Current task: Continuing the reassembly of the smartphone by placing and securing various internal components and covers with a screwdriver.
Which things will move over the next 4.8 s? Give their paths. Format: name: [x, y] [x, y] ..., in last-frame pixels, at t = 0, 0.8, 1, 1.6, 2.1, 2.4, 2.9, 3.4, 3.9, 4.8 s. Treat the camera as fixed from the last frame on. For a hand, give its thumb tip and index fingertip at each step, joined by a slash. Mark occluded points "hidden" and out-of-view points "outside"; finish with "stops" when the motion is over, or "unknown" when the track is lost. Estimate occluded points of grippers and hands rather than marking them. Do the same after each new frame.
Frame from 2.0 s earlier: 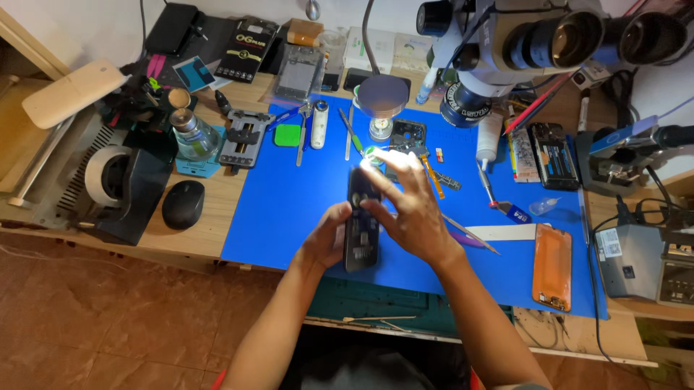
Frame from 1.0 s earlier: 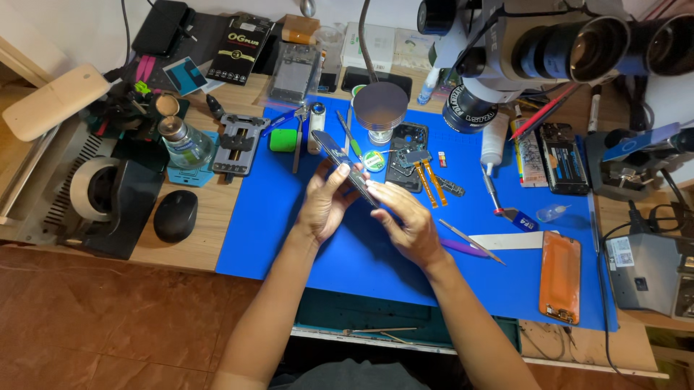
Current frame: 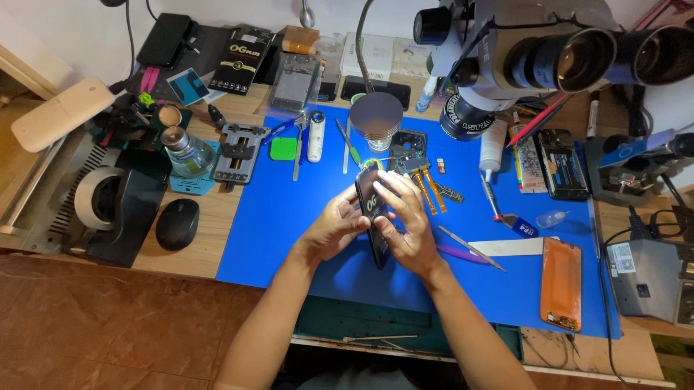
partly disassembled smartphone: [373, 214] [370, 214] [359, 196] [346, 188] [361, 199] [366, 206] [376, 211] [378, 212] [378, 210] [371, 228]
left hand: [377, 227]/[382, 183] [367, 212]/[378, 194] [356, 185]/[369, 181] [338, 175]/[354, 174] [366, 202]/[367, 177] [368, 213]/[370, 179] [389, 239]/[374, 170] [392, 252]/[384, 179] [387, 254]/[385, 182] [358, 242]/[387, 202]
right hand: [376, 220]/[374, 185] [369, 217]/[370, 184] [375, 219]/[369, 188] [364, 225]/[359, 205] [373, 217]/[370, 184] [366, 226]/[361, 191] [381, 214]/[379, 181] [376, 217]/[385, 175] [373, 219]/[389, 175] [380, 198]/[392, 162]

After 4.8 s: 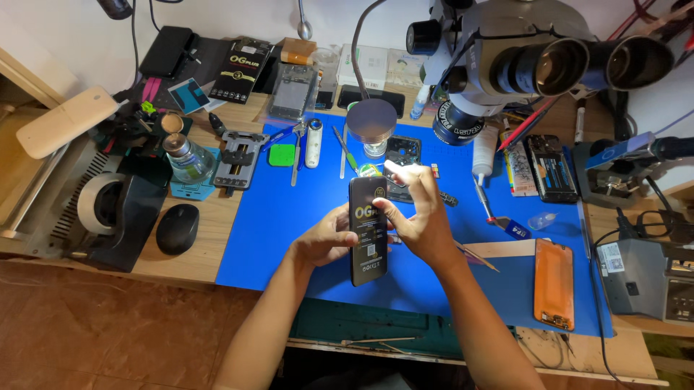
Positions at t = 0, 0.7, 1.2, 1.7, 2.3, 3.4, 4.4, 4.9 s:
partly disassembled smartphone: [369, 230] [358, 213] [349, 192] [359, 191] [337, 187] stops
left hand: [356, 243]/[384, 205] [350, 215]/[373, 186] [362, 200]/[352, 175] [365, 198]/[372, 193] [340, 185]/[350, 179] [345, 186]/[356, 185] stops
right hand: [377, 200]/[388, 166] [372, 207]/[375, 181] [353, 225]/[360, 209] [377, 203]/[371, 195] [374, 221]/[374, 213] [356, 227]/[351, 220] stops

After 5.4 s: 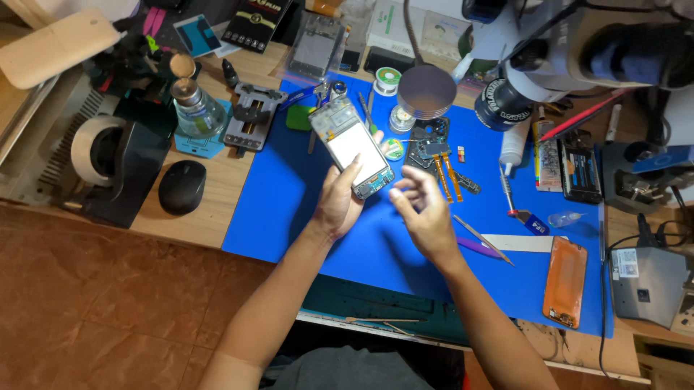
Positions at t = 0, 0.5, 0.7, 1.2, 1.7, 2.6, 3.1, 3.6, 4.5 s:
partly disassembled smartphone: [351, 148] [391, 161] [411, 185] [400, 177] [402, 169] [401, 171] [400, 173] [401, 173] [408, 179]
left hand: [365, 147]/[369, 139] [331, 173]/[375, 138] [340, 149]/[401, 168] [416, 148]/[422, 140] [419, 148]/[420, 130] [420, 147]/[419, 118] [407, 151]/[416, 134] [409, 150]/[416, 139] [417, 156]/[425, 140]
right hand: [393, 192]/[403, 170] [430, 163]/[426, 150] [441, 165]/[440, 151] [423, 155]/[429, 133] [421, 152]/[429, 131] [417, 154]/[427, 130] [415, 156]/[426, 131] [416, 155]/[421, 133] [429, 153]/[429, 151]

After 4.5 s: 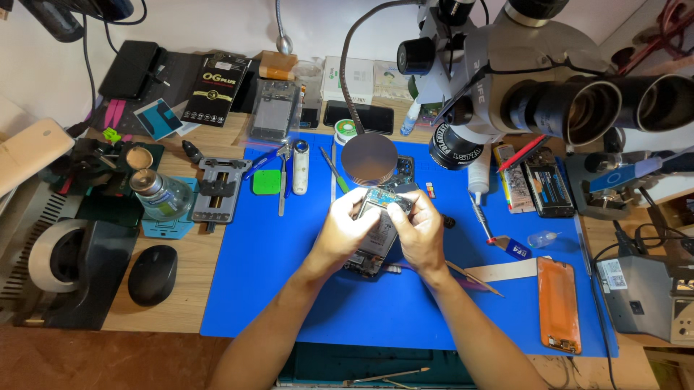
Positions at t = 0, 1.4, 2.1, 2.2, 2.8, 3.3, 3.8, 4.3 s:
left hand: [381, 208]/[387, 191] [367, 205]/[376, 197] [372, 209]/[378, 193] [371, 208]/[377, 192] [366, 206]/[371, 198] [369, 206]/[375, 196] [368, 208]/[373, 197] [372, 204]/[378, 187]
right hand: [393, 203]/[393, 200] [376, 213]/[379, 193] [378, 212]/[381, 191] [378, 211]/[380, 190] [373, 215]/[377, 184] [378, 210]/[379, 182] [376, 214]/[377, 185] [381, 209]/[384, 183]

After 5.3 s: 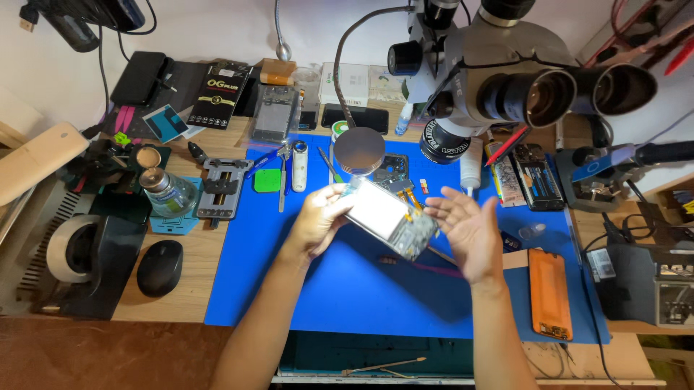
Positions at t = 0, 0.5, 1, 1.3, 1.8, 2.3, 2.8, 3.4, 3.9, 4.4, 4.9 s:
partly disassembled smartphone: [388, 218] [351, 196] [352, 191] [352, 192] [351, 194] [353, 193] [350, 195] [330, 203] [310, 204] [312, 201] [305, 198]
left hand: [357, 197]/[355, 185] [331, 214]/[317, 197] [330, 214]/[317, 192] [326, 216]/[314, 196] [326, 218]/[313, 196] [332, 212]/[317, 193] [291, 208]/[299, 194] [335, 220]/[334, 206] [320, 210]/[313, 203] [333, 217]/[317, 200] [319, 210]/[312, 199]
right hand: [499, 200]/[444, 188] [348, 212]/[354, 201] [348, 204]/[358, 188] [347, 205]/[358, 189] [346, 207]/[357, 190] [349, 206]/[358, 188] [352, 205]/[355, 193] [364, 197]/[356, 187] [371, 200]/[373, 203] [369, 198]/[363, 198] [339, 230]/[335, 223]

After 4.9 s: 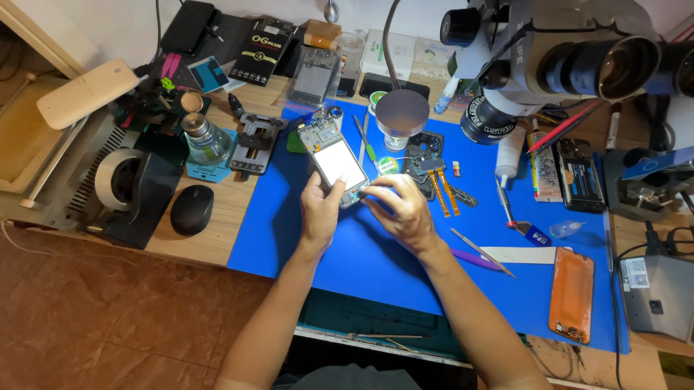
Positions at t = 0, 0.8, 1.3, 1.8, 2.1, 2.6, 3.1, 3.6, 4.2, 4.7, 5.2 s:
partly disassembled smartphone: [335, 161] [332, 162] [329, 163] [327, 157] [348, 158] [380, 175] [382, 181] [386, 178] [385, 181] stops
left hand: [347, 175]/[341, 163] [345, 173]/[343, 171] [341, 174]/[339, 173] [345, 175]/[333, 161] [364, 182]/[357, 163] [369, 199]/[375, 183] [388, 153]/[396, 144] [403, 156]/[405, 134] [401, 157]/[401, 144] [387, 159]/[394, 150] [397, 166]/[406, 155]
right hand: [364, 198]/[362, 190] [361, 198]/[356, 193] [357, 198]/[351, 195] [366, 195]/[377, 169] [370, 185]/[371, 174] [409, 173]/[409, 159] [393, 163]/[399, 147] [397, 167]/[402, 150] [395, 167]/[400, 151] [396, 164]/[395, 153] [405, 167]/[405, 163]

